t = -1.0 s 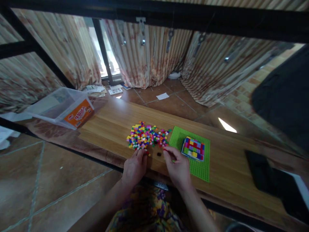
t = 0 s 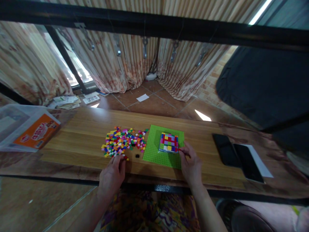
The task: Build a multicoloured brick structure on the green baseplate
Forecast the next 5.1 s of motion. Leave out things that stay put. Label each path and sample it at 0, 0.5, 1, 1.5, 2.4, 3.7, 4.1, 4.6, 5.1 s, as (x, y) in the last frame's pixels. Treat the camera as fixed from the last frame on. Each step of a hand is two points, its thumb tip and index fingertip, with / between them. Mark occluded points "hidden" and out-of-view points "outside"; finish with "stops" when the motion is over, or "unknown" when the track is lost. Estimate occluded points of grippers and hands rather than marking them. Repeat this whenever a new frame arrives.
small red brick: (125, 158) (125, 158) (125, 158) (125, 158) (122, 158) (177, 152) (177, 152) (175, 151) (174, 151)
left hand: (123, 161)/(123, 159) (123, 162)/(124, 159) (124, 162)/(124, 159) (123, 163)/(124, 161) (121, 165)/(122, 168) stops
right hand: (182, 152)/(183, 142) (181, 150)/(180, 140) (180, 149)/(177, 142) (186, 154)/(189, 145) (126, 157)/(125, 160) (178, 153)/(178, 152) (179, 152)/(179, 152) (177, 151)/(176, 151) (169, 150)/(170, 139)

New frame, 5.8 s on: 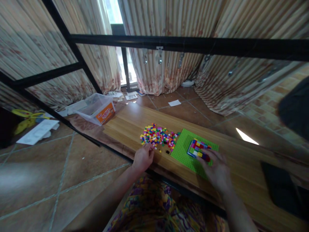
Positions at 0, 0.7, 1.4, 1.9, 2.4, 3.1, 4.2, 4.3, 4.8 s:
small black brick: (168, 152) (168, 152) (183, 156) (197, 159) (197, 160) (198, 160) hidden hidden (198, 160)
left hand: (152, 152)/(154, 150) (160, 154)/(161, 152) (171, 153)/(172, 152) (197, 161)/(200, 159) (197, 161)/(201, 160) (199, 163)/(201, 162) (201, 159)/(201, 164) (202, 159)/(202, 164) (165, 144)/(165, 143)
right hand: (199, 157)/(201, 151) (203, 165)/(202, 161) (230, 179)/(229, 177) (224, 178)/(221, 175) (222, 177)/(220, 174) (222, 178)/(218, 173) (222, 178)/(218, 173) stops

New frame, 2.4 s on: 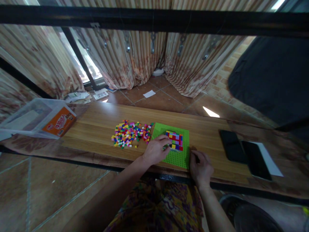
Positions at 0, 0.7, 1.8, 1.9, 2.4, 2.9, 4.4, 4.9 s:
left hand: (169, 147)/(173, 145) (172, 149)/(174, 146) (173, 144)/(175, 148) (174, 144)/(175, 148) (139, 139)/(140, 139) (140, 139)/(141, 138) (168, 148)/(172, 144) (170, 147)/(175, 145)

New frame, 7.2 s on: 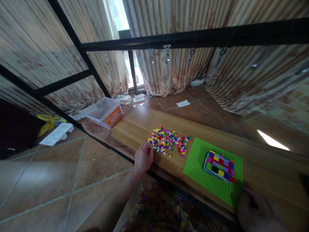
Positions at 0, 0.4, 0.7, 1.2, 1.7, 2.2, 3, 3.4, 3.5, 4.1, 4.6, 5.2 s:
small blue brick: hidden hidden hidden hidden hidden hidden (192, 169) (186, 172) (183, 170) (179, 173) (173, 166) (168, 160)
small orange-red brick: hidden hidden hidden hidden hidden (172, 144) (190, 164) (185, 167) (184, 166) (180, 171) (178, 161) (175, 152)
left hand: (151, 149)/(152, 147) (149, 140)/(151, 139) (152, 141)/(154, 139) (153, 130)/(155, 129) (159, 131)/(161, 130) (173, 145)/(174, 148) (192, 167)/(187, 166) (188, 175)/(187, 174) (187, 174)/(186, 174) (181, 177)/(181, 181) (173, 170)/(173, 175) (169, 162)/(168, 162)

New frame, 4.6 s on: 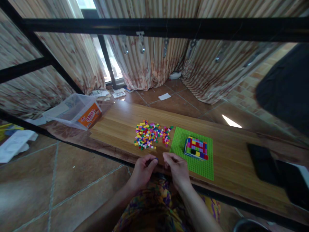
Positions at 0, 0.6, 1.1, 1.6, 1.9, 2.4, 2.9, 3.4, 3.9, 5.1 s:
small blue brick: (159, 157) (153, 152) (180, 159) (188, 149) (188, 149) (190, 149) (191, 150) (191, 150) (191, 150) hidden
small orange-red brick: (163, 152) (160, 144) hidden hidden hidden hidden hidden hidden hidden hidden
left hand: (159, 160)/(160, 165) (155, 154)/(154, 155) (181, 162)/(180, 160) (184, 156)/(189, 149) (183, 159)/(190, 149) (188, 166)/(189, 150) (184, 164)/(189, 150) (158, 131)/(160, 129) (164, 133)/(164, 132) (187, 157)/(188, 151)
right hand: (165, 154)/(163, 155) (162, 147)/(158, 145) (183, 161)/(179, 159) (192, 149)/(189, 149) (194, 150)/(189, 150) (192, 152)/(188, 152) (197, 154)/(194, 149) (214, 168)/(212, 163) (216, 171)/(212, 167) (193, 153)/(191, 151)

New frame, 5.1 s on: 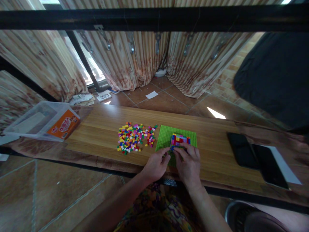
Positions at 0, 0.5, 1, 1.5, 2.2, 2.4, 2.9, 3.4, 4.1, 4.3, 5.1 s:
green baseplate with brick structure: (177, 146) (177, 146) (177, 146) (177, 146) (177, 146) (187, 160) (181, 154) (179, 147) (179, 149) stops
left hand: (170, 156)/(172, 150) (171, 160)/(173, 149) (169, 161)/(170, 150) (173, 172)/(171, 159) (172, 135)/(177, 131) (167, 149)/(170, 146) (174, 154)/(177, 143) (173, 149)/(172, 137) (119, 147)/(113, 138) (125, 144)/(118, 136) (133, 139)/(126, 132)
right hand: (176, 151)/(174, 149) (177, 153)/(174, 149) (183, 153)/(177, 144) (189, 146)/(174, 138) (196, 172)/(193, 163) (196, 164)/(197, 156) (186, 163)/(187, 154) (183, 154)/(184, 146) (148, 147)/(151, 138) (147, 131)/(153, 123) (144, 130)/(145, 126)

